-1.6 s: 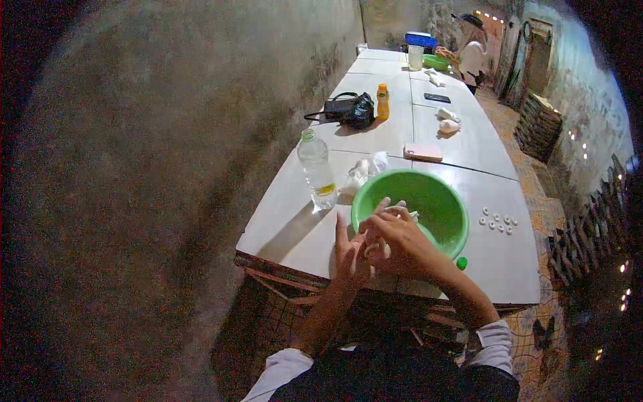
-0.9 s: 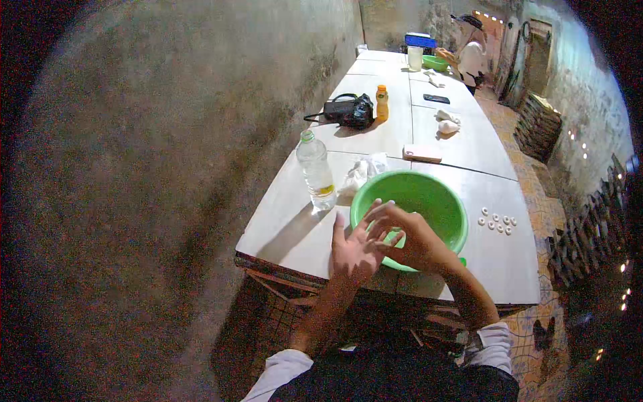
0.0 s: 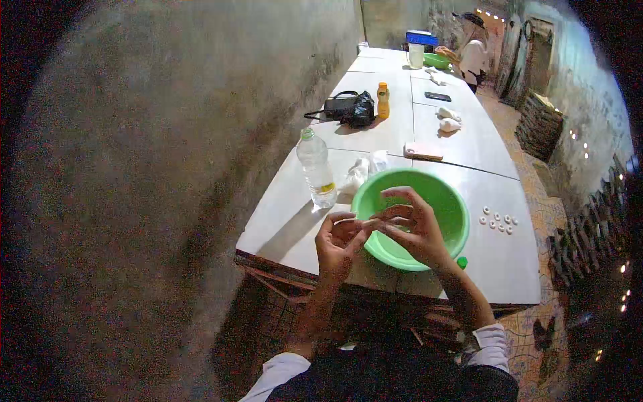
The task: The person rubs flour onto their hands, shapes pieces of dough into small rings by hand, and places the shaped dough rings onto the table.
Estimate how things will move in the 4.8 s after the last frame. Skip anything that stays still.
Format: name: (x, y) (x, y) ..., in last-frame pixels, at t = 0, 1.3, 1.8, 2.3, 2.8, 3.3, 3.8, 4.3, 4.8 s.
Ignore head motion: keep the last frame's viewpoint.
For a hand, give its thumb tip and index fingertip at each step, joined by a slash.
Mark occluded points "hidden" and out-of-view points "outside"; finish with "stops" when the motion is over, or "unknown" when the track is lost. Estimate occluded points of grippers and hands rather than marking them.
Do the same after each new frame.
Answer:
left hand: (367, 228)/(351, 212) (374, 226)/(364, 203) (377, 230)/(366, 206) (372, 224)/(364, 207) (370, 225)/(363, 207) (374, 224)/(362, 203) (366, 223)/(361, 203) (368, 222)/(360, 205) (375, 227)/(366, 208)
right hand: (379, 224)/(383, 194) (385, 220)/(394, 191) (383, 225)/(392, 193) (386, 218)/(388, 192) (380, 225)/(386, 191) (380, 223)/(385, 191) (385, 221)/(381, 212) (381, 223)/(387, 205) (385, 220)/(387, 204)

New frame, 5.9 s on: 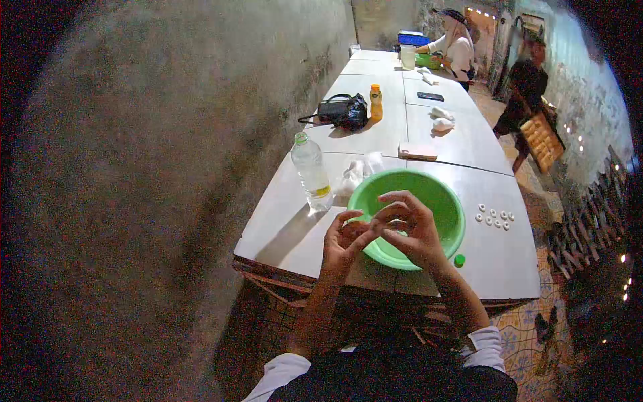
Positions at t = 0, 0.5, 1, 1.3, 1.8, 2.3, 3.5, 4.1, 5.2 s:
small white dough ring: (371, 227) (370, 225) (372, 222) (373, 223) (374, 229) (370, 245) (367, 245) (365, 243) (359, 250)
left hand: (370, 229)/(360, 211) (366, 228)/(359, 212) (365, 224)/(365, 217) (366, 224)/(367, 216) (343, 213)/(362, 208) (344, 209)/(393, 204) unknown
right hand: (378, 227)/(381, 198) (378, 225)/(378, 196) (382, 219)/(383, 197) (387, 222)/(382, 212) (384, 226)/(381, 214) (378, 245)/(371, 236) (376, 260)/(369, 244) (376, 257)/(370, 245) (363, 275)/(361, 240)

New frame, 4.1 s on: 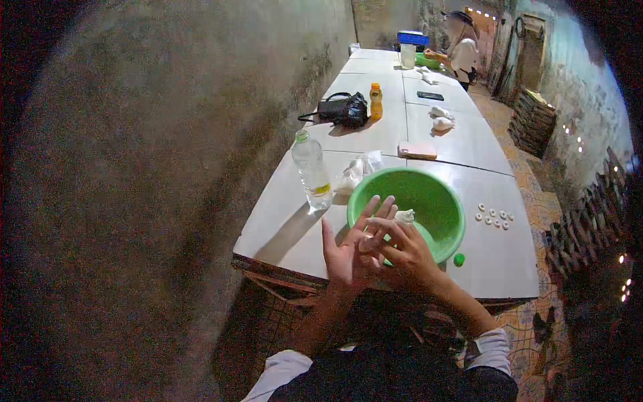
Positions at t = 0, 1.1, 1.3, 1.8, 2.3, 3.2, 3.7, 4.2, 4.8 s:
small white dough ring: (367, 241) (361, 248) (362, 247) (370, 245) (363, 243) (356, 244) (357, 242) (358, 244) (348, 246)
right hand: (378, 256)/(372, 244) (365, 274)/(363, 238) (373, 274)/(370, 238) (368, 272)/(359, 251) (377, 271)/(359, 255) (362, 278)/(364, 234) (357, 282)/(371, 229) (364, 256)/(367, 222) (359, 251)/(353, 241)

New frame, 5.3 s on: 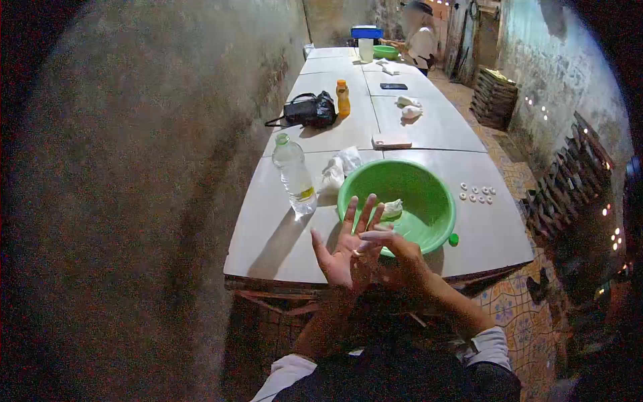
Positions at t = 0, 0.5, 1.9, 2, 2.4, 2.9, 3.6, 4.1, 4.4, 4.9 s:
small white dough ring: (360, 250) (374, 236) (481, 221) (483, 221) (488, 215) (488, 206) (468, 192) (457, 185) stops
left hand: (308, 226)/(355, 195) (351, 229)/(362, 212) (470, 220)/(461, 213) (473, 219)/(465, 213) (476, 220)/(468, 210) (485, 215)/(473, 200) (468, 208)/(456, 195) (469, 202)/(457, 189) (464, 195)/(455, 182) (457, 189)/(450, 176)
right hand: (366, 259)/(366, 236) (382, 235)/(383, 202) (488, 214)/(482, 207) (488, 216)/(483, 207) (493, 213)/(489, 198) (494, 204)/(488, 193) (456, 181)/(454, 165) (455, 181)/(451, 166) (454, 184)/(450, 169) (458, 186)/(455, 171)

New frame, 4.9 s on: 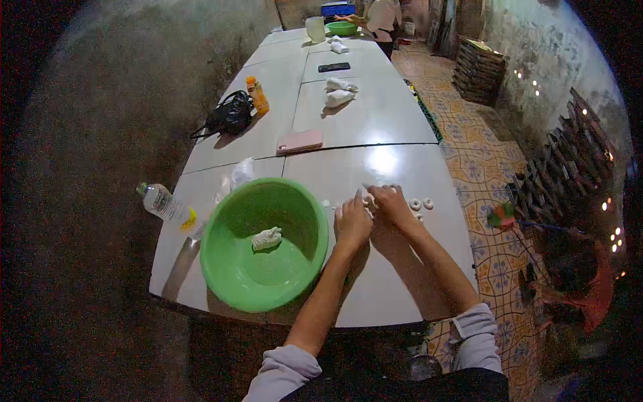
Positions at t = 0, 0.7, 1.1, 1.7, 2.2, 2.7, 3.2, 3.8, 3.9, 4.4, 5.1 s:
left hand: (365, 207)/(357, 188) (352, 222)/(347, 205) (258, 241)/(257, 229) (271, 254)/(273, 233) (266, 236)/(265, 222) (268, 236)/(269, 224) (274, 238)/(270, 228) (278, 232)/(277, 225) stops
right hand: (370, 201)/(365, 181) (357, 185)/(351, 170) (272, 234)/(278, 226) (275, 222)/(278, 220) (271, 226)/(275, 223) (271, 221)/(273, 216) (280, 226)/(279, 217) (274, 224)/(276, 221) (275, 223)/(278, 220) (275, 229)/(285, 225) (277, 229)/(282, 225)

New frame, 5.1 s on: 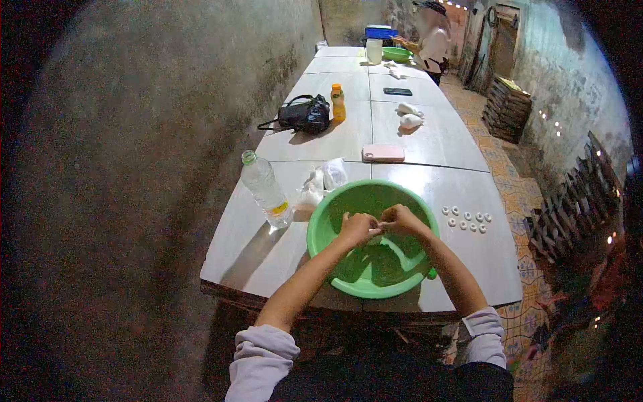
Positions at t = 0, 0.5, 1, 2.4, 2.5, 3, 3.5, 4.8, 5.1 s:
small white dough piece: (384, 225) (386, 211) (372, 210) (341, 247) (343, 249) (338, 248) (337, 247) hidden hidden
left hand: (379, 229)/(376, 225) (379, 228)/(375, 214) (367, 220)/(365, 206) (318, 217)/(348, 201) (313, 217)/(346, 205) (306, 216)/(347, 198) (312, 217)/(344, 200) (323, 231)/(353, 211) (329, 227)/(362, 211)
right hand: (380, 223)/(383, 221) (385, 201)/(384, 209) (380, 203)/(371, 206) (363, 240)/(358, 217) (361, 237)/(358, 211) (354, 249)/(354, 217) (358, 242)/(357, 216) (316, 262)/(311, 230) (321, 258)/(321, 224)

